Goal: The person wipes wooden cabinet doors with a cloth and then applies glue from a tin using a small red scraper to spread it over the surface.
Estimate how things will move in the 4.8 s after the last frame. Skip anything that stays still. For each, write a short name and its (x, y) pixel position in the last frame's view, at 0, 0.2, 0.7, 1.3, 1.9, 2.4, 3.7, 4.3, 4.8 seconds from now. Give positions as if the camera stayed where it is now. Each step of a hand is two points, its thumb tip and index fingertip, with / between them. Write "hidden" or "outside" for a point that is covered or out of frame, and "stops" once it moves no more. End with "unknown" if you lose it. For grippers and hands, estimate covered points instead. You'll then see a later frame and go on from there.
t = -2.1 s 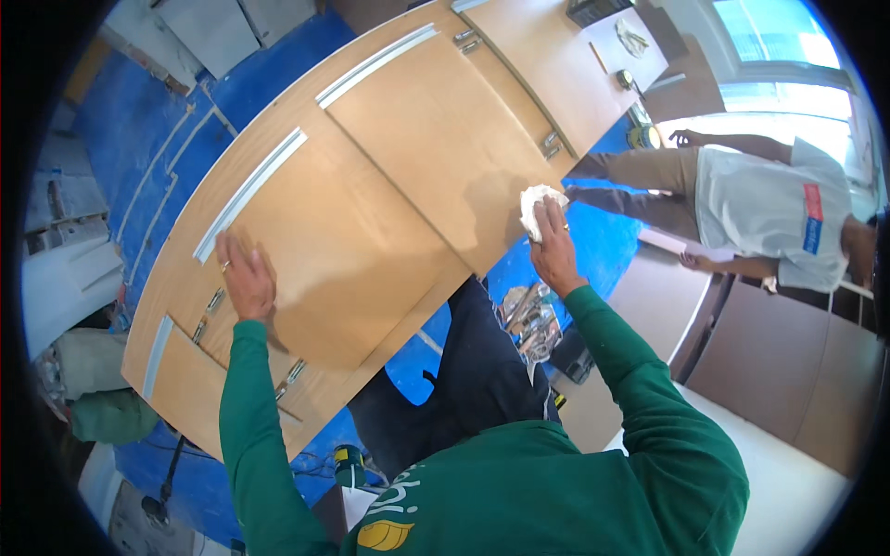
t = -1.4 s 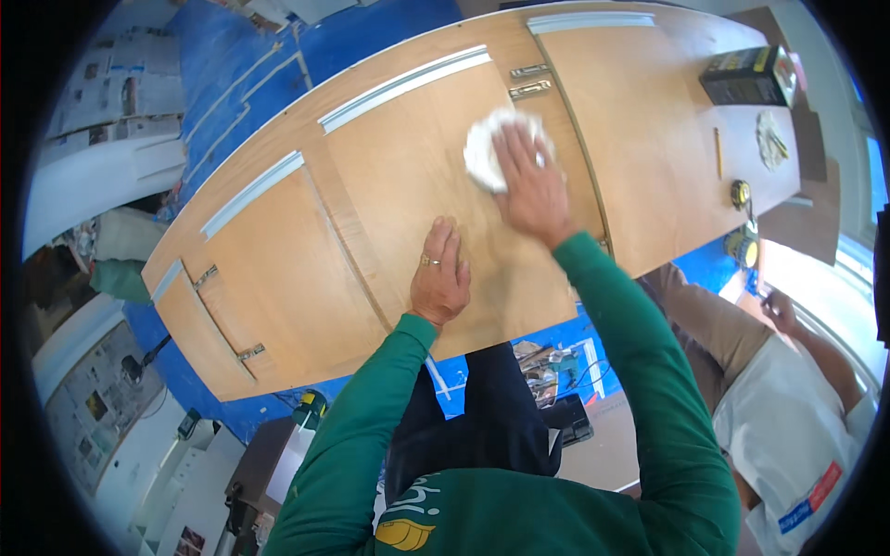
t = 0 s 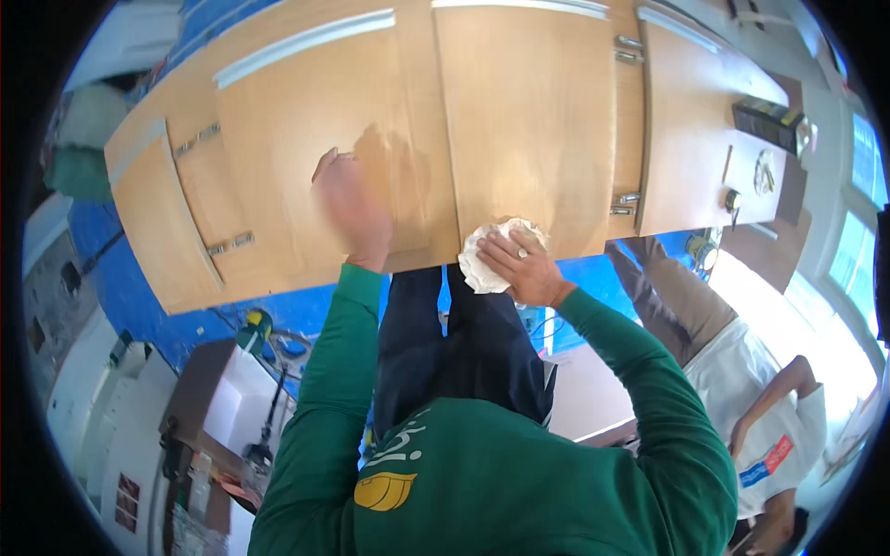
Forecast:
white wiping cloth: (498, 254) (589, 132) (646, 266) (697, 69) (676, 63) (625, 213) (611, 279) (742, 267) (761, 184)
left hand: (351, 172)/(338, 157) (474, 96)/(456, 69) (556, 130)/(552, 96) (543, 135)/(541, 98) (549, 136)/(542, 98) (553, 141)/(548, 103) (512, 217)/(537, 208) (383, 322)/(388, 312) (506, 360)/(480, 352)
right hand: (509, 267)/(483, 240) (565, 166)/(584, 130) (641, 275)/(663, 260) (693, 76)/(714, 68) (674, 80)/(693, 59) (641, 225)/(632, 190) (632, 290)/(631, 280) (760, 285)/(756, 280) (770, 195)/(781, 187)

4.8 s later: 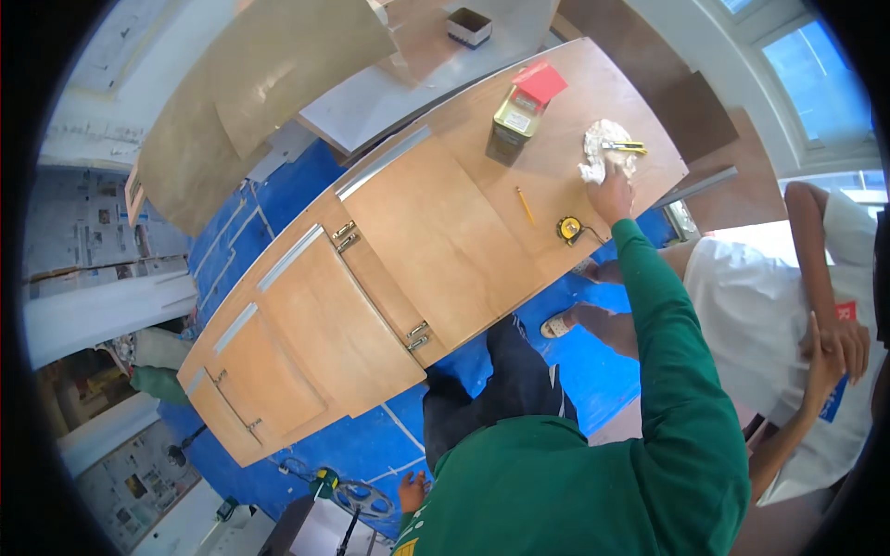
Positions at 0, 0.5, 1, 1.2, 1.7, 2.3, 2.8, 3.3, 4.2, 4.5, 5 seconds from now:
white wiping cloth: (599, 167) (596, 194) stops
small red scraper: (540, 82) (537, 76) (582, 43) (604, 101) (603, 278) (605, 293) (492, 306) (294, 428) (229, 457) (240, 471) (268, 485)
black and gold glue tin: (515, 125) (515, 125) (515, 125) (515, 125) (513, 109) (467, 156) (318, 479) (336, 545) (243, 518) (228, 500) (210, 472)
left hand: (418, 468)/(408, 466) (405, 392)/(382, 384) (476, 301)/(445, 277) (506, 212)/(465, 182) (533, 136)/(490, 114) (483, 202)/(417, 166) (340, 497)/(309, 497) (345, 550)/outside (245, 524)/(236, 524) (228, 506)/(215, 501) (207, 471)/(194, 462)
right hand: (598, 174)/(606, 149) (558, 95)/(545, 83) (597, 56)/(595, 57) (614, 118)/(608, 113) (616, 298)/(611, 274) (618, 294)/(620, 293) (503, 296)/(514, 285) (294, 421)/(304, 411) (230, 451)/(234, 448) (245, 467)/(248, 464) (275, 484)/(281, 478)

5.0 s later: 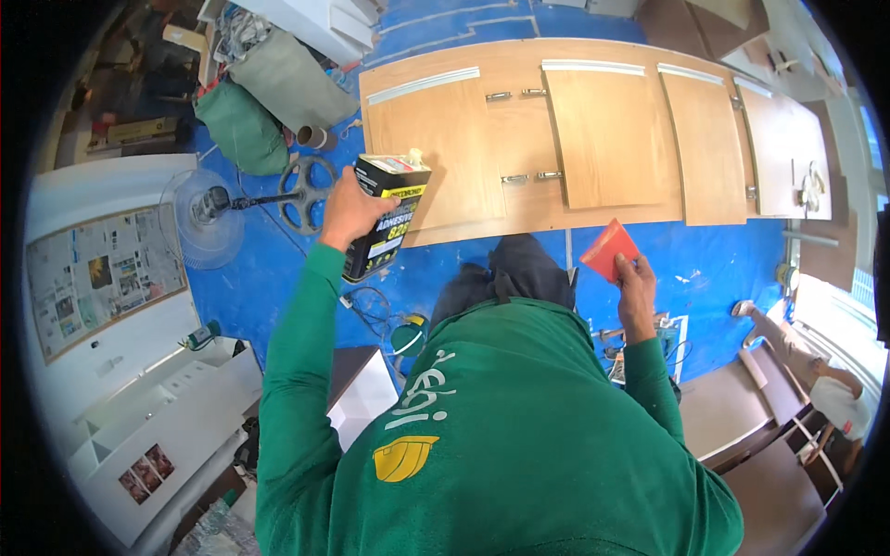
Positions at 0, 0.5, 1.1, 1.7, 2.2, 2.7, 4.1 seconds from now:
small red scraper: (610, 252) (608, 216) (554, 209) (507, 174) (473, 171) (415, 157) (487, 158)
black and gold glue tin: (385, 213) (381, 178) (366, 173) (366, 174) (361, 174) (350, 180) (302, 214)
left hand: (394, 203)/(361, 179) (392, 175)/(368, 144) (381, 178)/(366, 133) (376, 188)/(361, 145) (367, 193)/(353, 150) (363, 202)/(345, 159) (330, 246)/(303, 229)
right hand: (624, 253)/(619, 252) (617, 223)/(615, 223) (561, 218)/(561, 211) (517, 187)/(516, 173) (488, 186)/(482, 176) (433, 170)/(426, 165) (476, 177)/(477, 171)

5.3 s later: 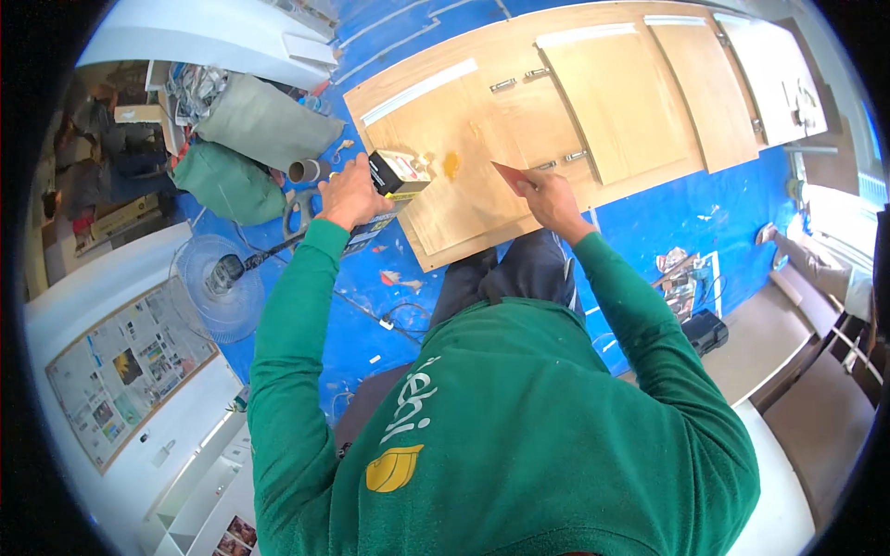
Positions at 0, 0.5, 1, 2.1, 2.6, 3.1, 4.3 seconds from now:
small red scraper: (513, 177) (456, 148) (461, 165) (510, 161) (524, 159) (521, 165) (471, 97)
black and gold glue tin: (389, 188) (402, 187) (374, 208) (368, 215) (390, 181) hidden hidden
left hand: (387, 208)/(362, 168) (395, 213)/(372, 170) (377, 232)/(338, 203) (381, 214)/(363, 225) (407, 190)/(392, 195) (433, 203)/(422, 204) (392, 233)/(400, 242)
right hand: (519, 183)/(520, 178) (473, 160)/(471, 156) (480, 170)/(476, 169) (526, 174)/(513, 159) (539, 175)/(520, 155) (534, 179)/(515, 159) (484, 105)/(474, 94)

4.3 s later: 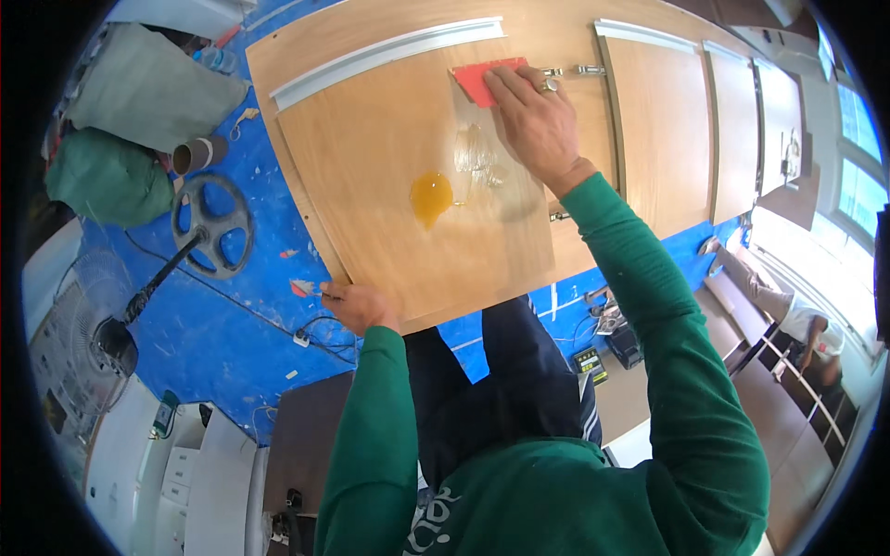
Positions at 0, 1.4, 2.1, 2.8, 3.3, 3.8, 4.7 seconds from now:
small red scraper: (485, 81) (492, 63) (496, 140) (487, 60) (481, 63) (501, 109) (508, 73)
right hand: (504, 99)/(494, 77) (507, 79)/(496, 57) (518, 152)/(507, 126) (506, 77)/(495, 56) (503, 79)/(490, 56) (523, 124)/(509, 98) (533, 90)/(518, 69)

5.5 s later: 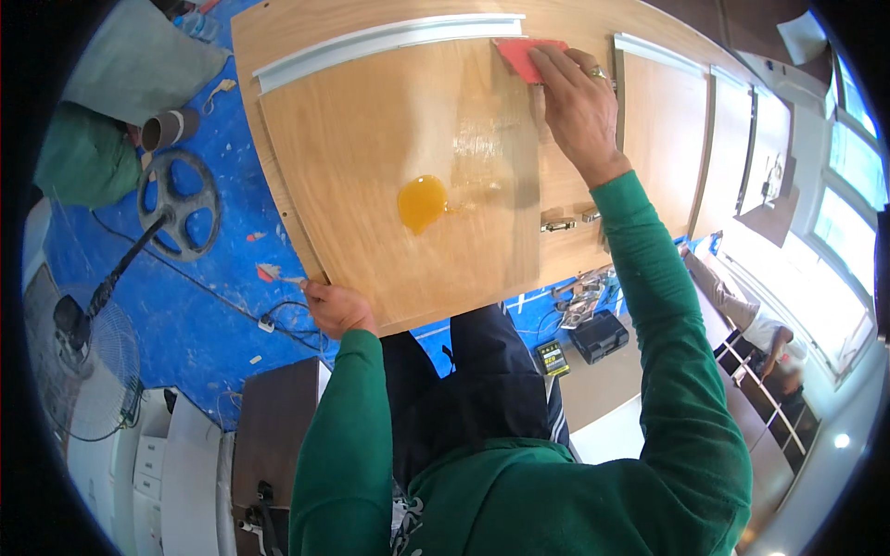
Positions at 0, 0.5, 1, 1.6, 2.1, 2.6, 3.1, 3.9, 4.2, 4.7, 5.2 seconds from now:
small red scraper: (526, 57) (517, 106) (486, 216) (466, 63) (467, 80) (484, 209) (457, 183) (479, 91) (491, 72) (487, 59) (502, 60)
right hand: (545, 82)/(536, 59) (540, 128)/(529, 103) (515, 232)/(496, 203) (482, 87)/(476, 58) (486, 93)/(478, 67) (513, 225)/(494, 192) (487, 201)/(467, 169) (498, 113)/(490, 86) (510, 95)/(502, 68) (509, 87)/(498, 61) (528, 81)/(514, 54)

